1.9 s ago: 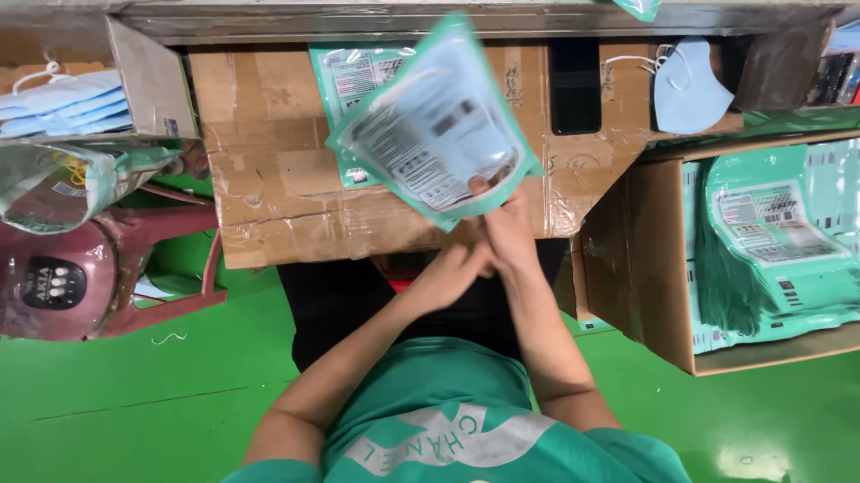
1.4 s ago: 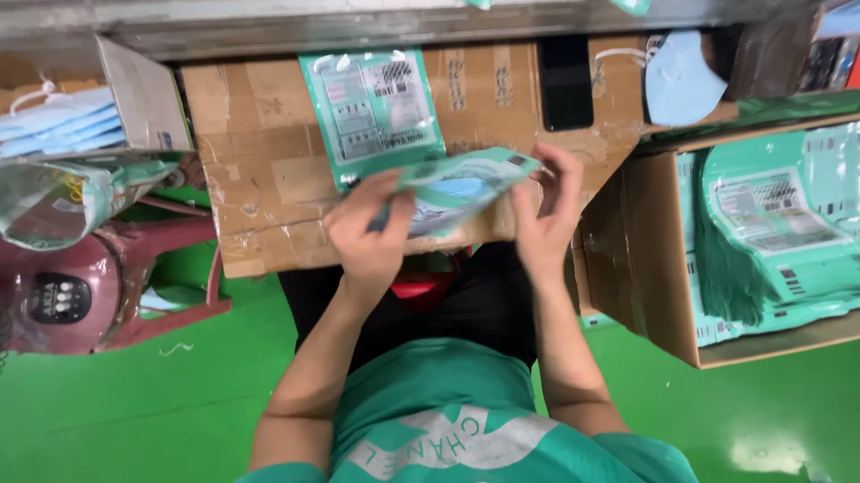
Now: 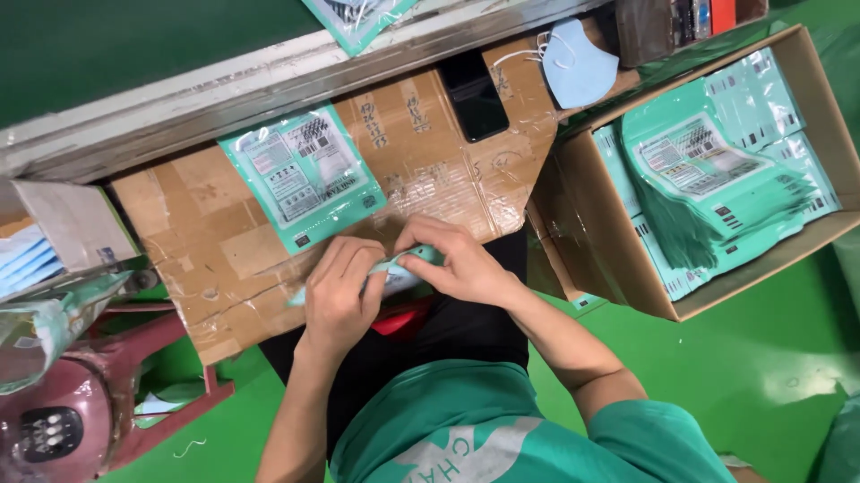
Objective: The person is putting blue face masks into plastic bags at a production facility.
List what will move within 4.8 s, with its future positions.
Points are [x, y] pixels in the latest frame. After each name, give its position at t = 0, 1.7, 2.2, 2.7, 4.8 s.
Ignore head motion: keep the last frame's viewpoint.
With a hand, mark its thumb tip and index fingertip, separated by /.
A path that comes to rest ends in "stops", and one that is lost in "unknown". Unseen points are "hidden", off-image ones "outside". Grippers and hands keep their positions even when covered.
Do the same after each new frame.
green plastic bag filled with masks: [383, 275] outside outside outside hidden
sealed green mask packet: [360, 16] outside hidden hidden hidden
left hand: [382, 264]/[379, 258] outside outside outside unknown
right hand: [403, 264]/[402, 251] outside unknown

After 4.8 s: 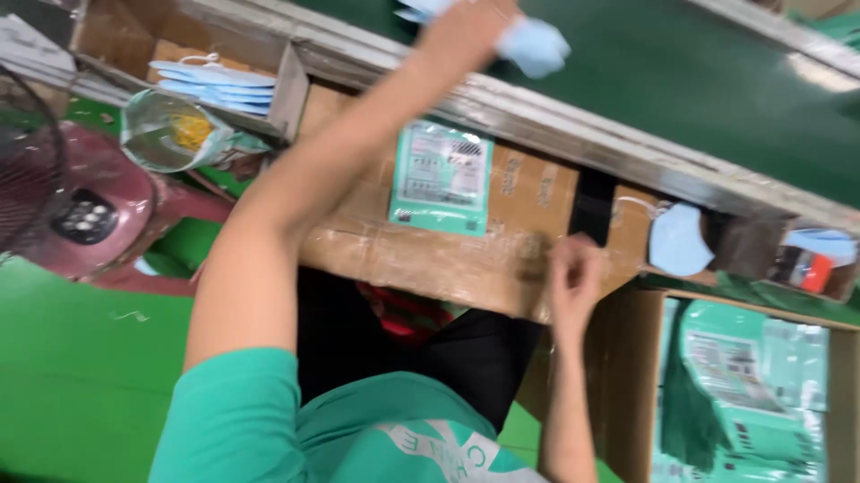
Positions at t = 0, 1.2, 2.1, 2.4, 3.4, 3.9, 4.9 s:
stack of blue face masks: hidden [537, 266] [476, 242] [476, 257] [497, 219] hidden hidden
green printed plastic bag: [442, 176] [442, 176] [449, 163] [449, 191] [465, 181] [464, 249] [473, 286]
right hand: [551, 255]/[560, 243] [515, 273]/[581, 232] [501, 237]/[503, 225] [494, 248]/[495, 242] [491, 255]/[482, 245] [495, 269]/[507, 257] [517, 267]/[516, 261]

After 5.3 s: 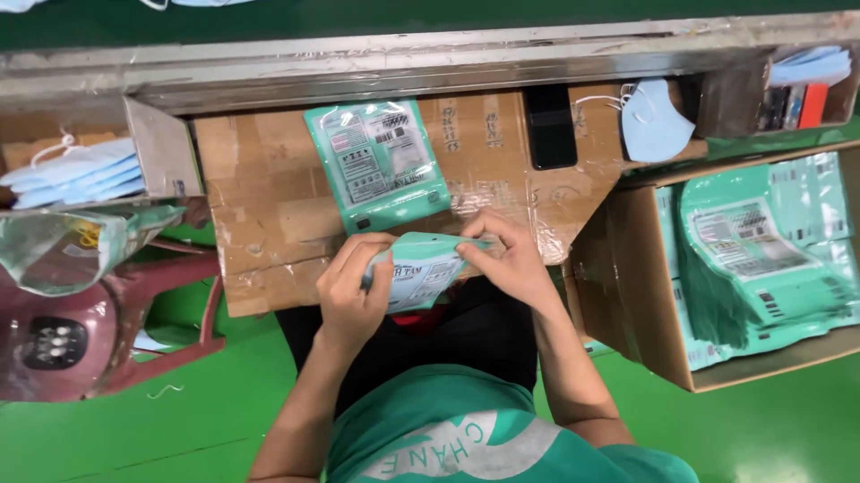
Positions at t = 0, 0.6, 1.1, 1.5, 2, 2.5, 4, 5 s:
green printed plastic bag: [423, 268] [426, 274] [423, 287] [441, 273] hidden hidden hidden hidden
stack of blue face masks: outside outside outside outside outside outside [475, 205] [467, 201]
left hand: [384, 253]/[387, 247] [407, 264]/[411, 256] [401, 259]/[400, 259] [409, 226]/[412, 213] [342, 129]/[317, 86] outside [463, 227]/[450, 161] [457, 223]/[447, 167]
right hand: [462, 245]/[468, 241] [444, 271]/[446, 258] [430, 279]/[432, 263] [476, 258]/[471, 224] [581, 163]/[568, 166] [498, 200]/[498, 187] [457, 229]/[521, 159] [456, 229]/[512, 162]

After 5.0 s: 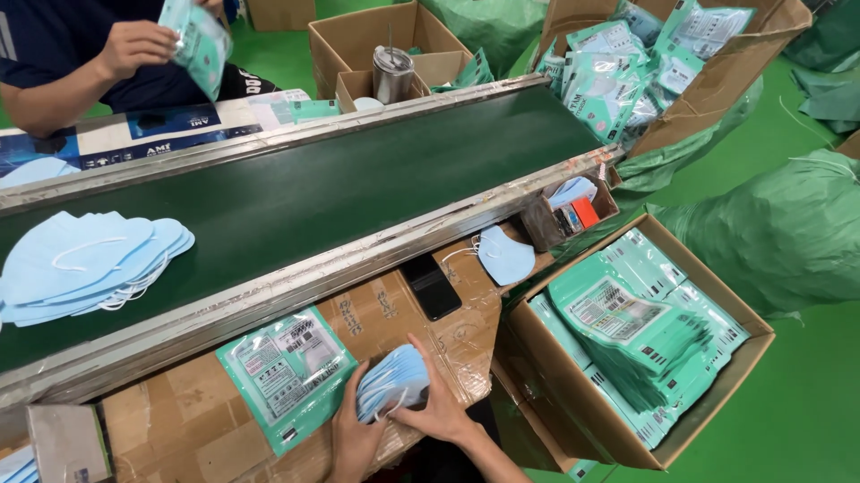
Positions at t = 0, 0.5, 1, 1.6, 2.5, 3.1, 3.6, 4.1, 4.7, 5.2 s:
stack of blue face masks: [392, 382] [402, 401] [418, 373] [354, 410] [363, 383] [350, 383] hidden hidden hidden hidden
green printed plastic bag: [288, 377] [288, 377] [274, 390] [265, 388] [323, 359] [339, 388] [347, 430] [318, 447] [334, 455] [358, 433]
left hand: [395, 407]/[366, 362] [411, 418]/[367, 367] [351, 423]/[340, 402] [318, 407]/[312, 407] [344, 412]/[334, 400] [368, 438]/[365, 417] [303, 428]/[301, 422] [320, 435]/[316, 432] [354, 440]/[350, 439] [343, 413]/[334, 396]
right hand: [392, 412]/[413, 335] [397, 419]/[412, 349] [437, 370]/[434, 353] [369, 388]/[367, 371] [384, 390]/[387, 365] [389, 399]/[391, 371] [410, 375]/[409, 370] [371, 429]/[369, 418] [367, 444]/[365, 431] [402, 416]/[398, 397]

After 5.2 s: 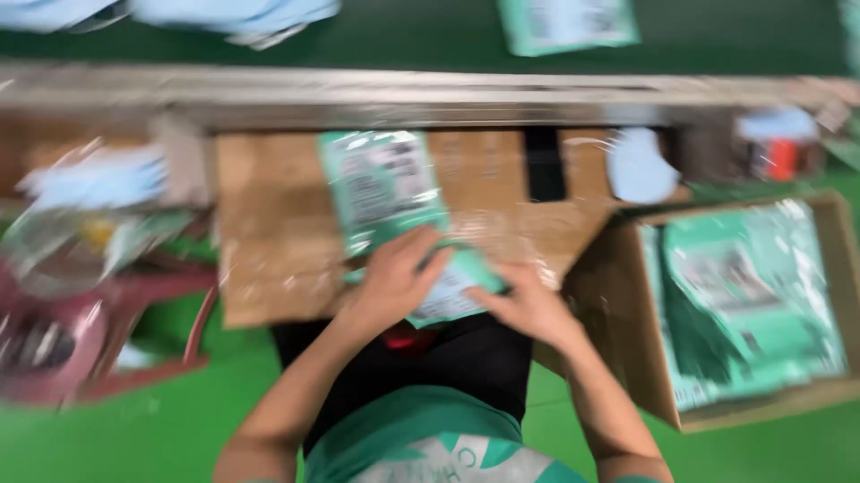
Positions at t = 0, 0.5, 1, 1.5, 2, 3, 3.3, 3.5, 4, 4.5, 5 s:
stack of blue face masks: [235, 13] outside [522, 228] [482, 254] [489, 239] [447, 254] [444, 245] [448, 224] [445, 238] [443, 262] hidden
green printed plastic bag: [384, 188] [384, 188] [384, 188] [384, 188] [384, 188] [413, 207] [409, 189] [418, 181] [435, 234] [445, 258] [409, 269]
left hand: [432, 257]/[427, 236] outside [477, 241]/[481, 199] [472, 284]/[451, 212] [446, 259]/[440, 219] [429, 264]/[428, 255] [419, 250]/[408, 233] [420, 241]/[411, 229] [465, 308]/[466, 290] [407, 255]/[402, 243] [380, 251]/[377, 240]
right hand: [480, 285]/[482, 265] [561, 190]/[558, 172] [503, 237]/[517, 208] [461, 270]/[509, 215] [506, 250]/[510, 232] [454, 241]/[463, 234] [459, 236]/[473, 214] [464, 245]/[466, 231] [466, 258]/[473, 255] [494, 252]/[499, 242] [459, 274]/[466, 260]

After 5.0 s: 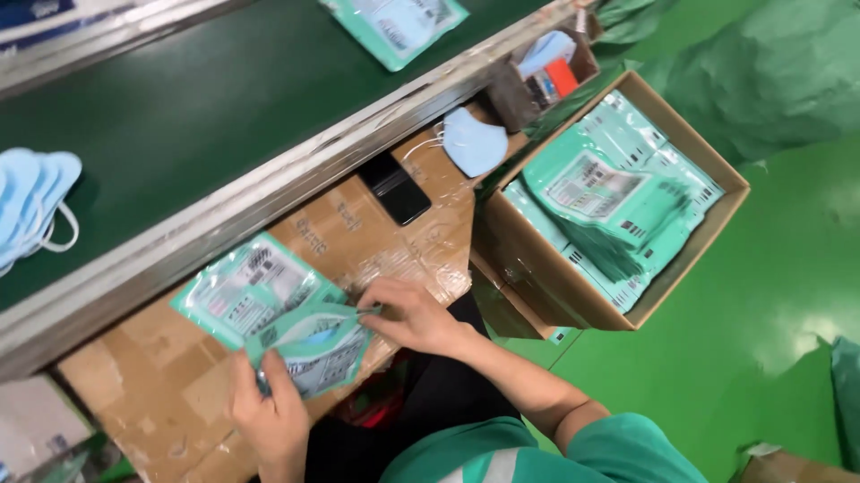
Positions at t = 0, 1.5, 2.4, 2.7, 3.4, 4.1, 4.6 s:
green printed plastic bag: [312, 349] [351, 351] hidden hidden hidden hidden hidden
pile of empty green plastic bags: [255, 293] [255, 293] [257, 288] [242, 309] [199, 368] stops
left hand: [276, 349]/[267, 340] [299, 343]/[295, 334] [287, 354]/[223, 349] [261, 360]/[193, 357] [247, 351]/[191, 336] [244, 355]/[188, 339] [176, 343]/[105, 330]
right hand: [363, 322]/[362, 307] [382, 334]/[364, 304] [315, 282]/[303, 247] [338, 264]/[329, 248] [362, 250]/[352, 244] stops

